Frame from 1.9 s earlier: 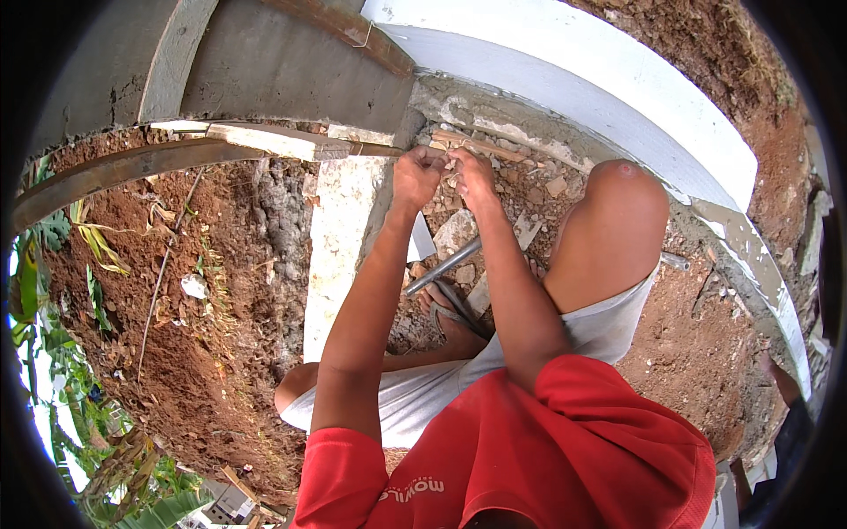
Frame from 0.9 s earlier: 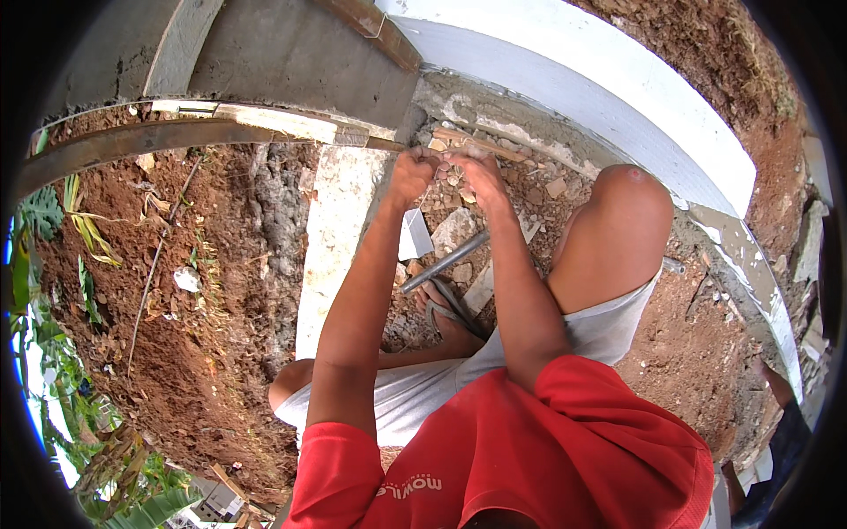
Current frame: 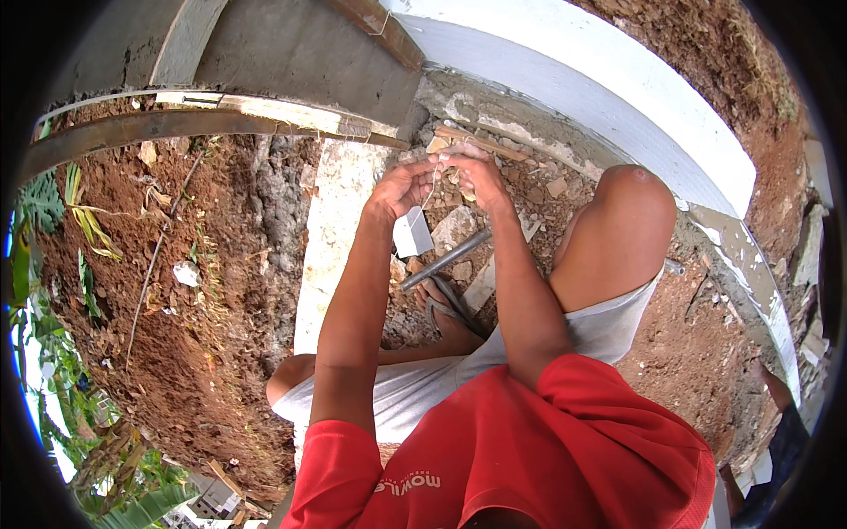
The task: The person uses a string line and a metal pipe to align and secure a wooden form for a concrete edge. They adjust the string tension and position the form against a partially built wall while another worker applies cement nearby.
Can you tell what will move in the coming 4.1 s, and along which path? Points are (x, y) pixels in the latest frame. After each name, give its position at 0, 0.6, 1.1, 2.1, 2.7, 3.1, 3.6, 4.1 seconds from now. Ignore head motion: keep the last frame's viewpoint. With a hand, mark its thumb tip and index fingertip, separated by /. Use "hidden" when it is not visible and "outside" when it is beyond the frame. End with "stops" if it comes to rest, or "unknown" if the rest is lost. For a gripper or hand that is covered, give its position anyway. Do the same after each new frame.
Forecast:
thin white string line: (430, 192) (443, 174) (431, 171) (434, 174) (439, 170) (369, 282) (360, 265) (365, 285)
left hand: (434, 158)/(438, 160) (432, 160)/(427, 160) (429, 161)/(426, 165) (432, 160)/(434, 163) (436, 162)/(433, 162) (434, 169)/(433, 165) (418, 141)/(421, 134) (422, 120)/(430, 108)
right hand: (446, 156)/(443, 155) (463, 167)/(460, 169) (457, 162)/(448, 154) (447, 173)/(446, 164) (447, 175)/(443, 166) (450, 151)/(446, 139) (424, 119)/(422, 117) (428, 105)/(429, 99)

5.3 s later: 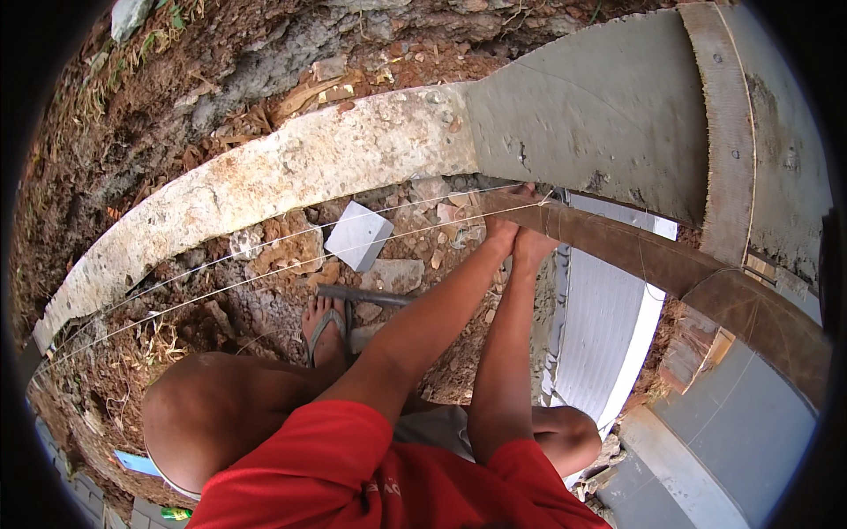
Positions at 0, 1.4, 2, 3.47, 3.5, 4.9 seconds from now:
hammer with metal pipe handle: (373, 296) (373, 296) (438, 317) (588, 288) (586, 282) (578, 302)
thin white string line: (285, 238) (303, 227) (348, 199) (295, 231) (297, 230) (302, 228)
left hand: (532, 184)/(530, 187) (536, 178)/(529, 174) (523, 169)/(517, 166) (527, 193)/(527, 193) (527, 192)/(528, 192) (525, 238)/(523, 241)
right hand: (526, 197)/(530, 198) (444, 286)/(441, 287) (391, 292)/(382, 299) (538, 247)/(529, 247) (537, 248)/(528, 247) (530, 259)/(522, 265)

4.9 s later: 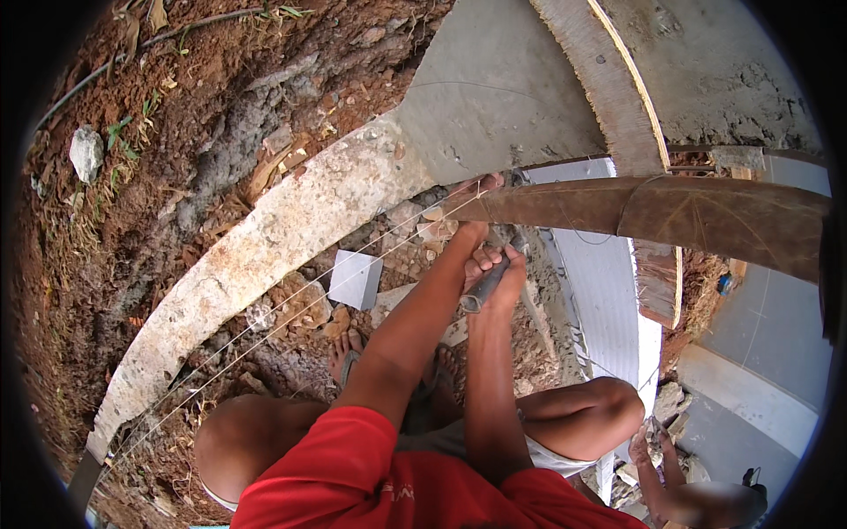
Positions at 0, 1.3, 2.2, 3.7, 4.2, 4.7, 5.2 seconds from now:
hammer with metal pipe handle: (488, 280) (501, 264) (497, 252) (503, 263) (498, 254) (485, 291) (428, 302)
left hand: (507, 227)/(508, 231) (504, 183)/(505, 181) (503, 187)/(503, 186) (493, 176)/(486, 172) (490, 174)/(486, 172) (491, 173)/(490, 170) (476, 256)/(476, 249)
right hand: (510, 246)/(504, 255) (522, 221)/(508, 219) (520, 225)/(510, 222) (516, 223)/(512, 225) (516, 222)/(507, 226) (472, 299)/(479, 300) (495, 244)/(491, 243)

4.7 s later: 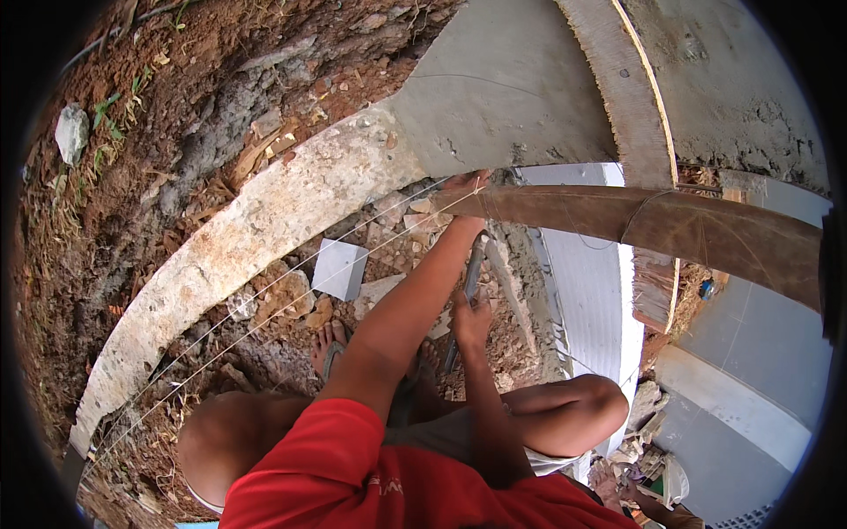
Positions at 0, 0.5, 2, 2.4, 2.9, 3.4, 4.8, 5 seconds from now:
hammer with metal pipe handle: (470, 284) (412, 294) (412, 294) (412, 294) (412, 294) (412, 294) hidden hidden
thin white string line: (287, 272) (276, 281) (282, 279) (274, 272) (276, 266) (269, 269) (273, 290) (282, 280)
left hand: (480, 166)/(480, 163) (463, 250)/(464, 242) (397, 212)/(399, 206) (383, 200)/(382, 197) (396, 195)/(395, 196) (401, 196)/(399, 195) (464, 166)/(467, 165) (483, 176)/(486, 173)
right hand: (456, 292)/(463, 293) (481, 237)/(477, 236) (490, 165)/(490, 167) (470, 161)/(466, 157) (469, 169)/(466, 171) (470, 172)/(458, 168) (460, 179)/(466, 171) (477, 183)/(482, 176)

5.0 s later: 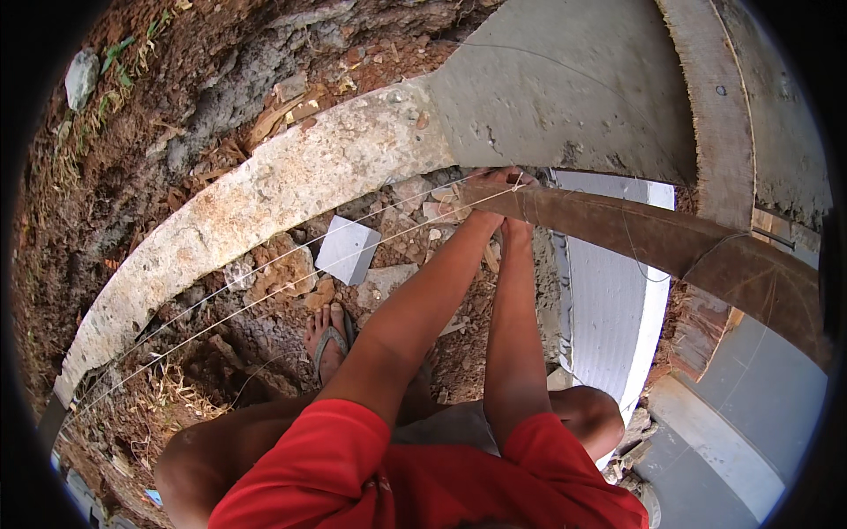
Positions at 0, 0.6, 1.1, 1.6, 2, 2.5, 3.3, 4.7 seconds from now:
hammer with metal pipe handle: hidden hidden hidden (494, 284) (511, 251) (526, 261) (524, 255) (507, 261)
thin white string line: (285, 255) (277, 264) (287, 255) (298, 245) (315, 228) (286, 250) (277, 257) (283, 265)
left hand: (511, 174)/(514, 170) (493, 159)/(492, 155) (510, 159)/(507, 158) (501, 152)/(501, 157) (482, 172)/(480, 175) (503, 182)/(501, 183) (508, 180)/(506, 179) (520, 174)/(520, 170)
right hand: (506, 180)/(511, 173) (455, 255)/(455, 258) (409, 306)/(408, 311) (499, 279)/(479, 276) (535, 228)/(530, 232) (541, 223)/(539, 235) (540, 223)/(536, 231) (533, 230)/(520, 236)

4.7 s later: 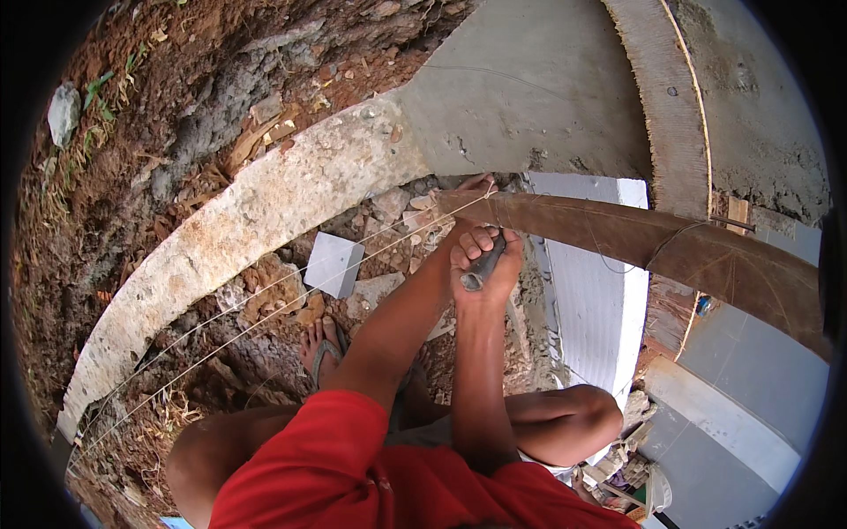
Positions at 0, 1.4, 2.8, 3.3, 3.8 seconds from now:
hammer with metal pipe handle: (484, 261) hidden (404, 303) stops
thin white string line: (271, 284) (294, 318) (293, 285) stops
left hand: (492, 175)/(491, 170) (468, 278)/(470, 274) (429, 237)/(424, 237) (421, 229)/(422, 229) (420, 217)/(423, 216)
right hand: (507, 229)/(495, 235) (434, 269)/(429, 262) (436, 230)/(431, 233) (441, 222)/(437, 225) (443, 217)/(442, 214)

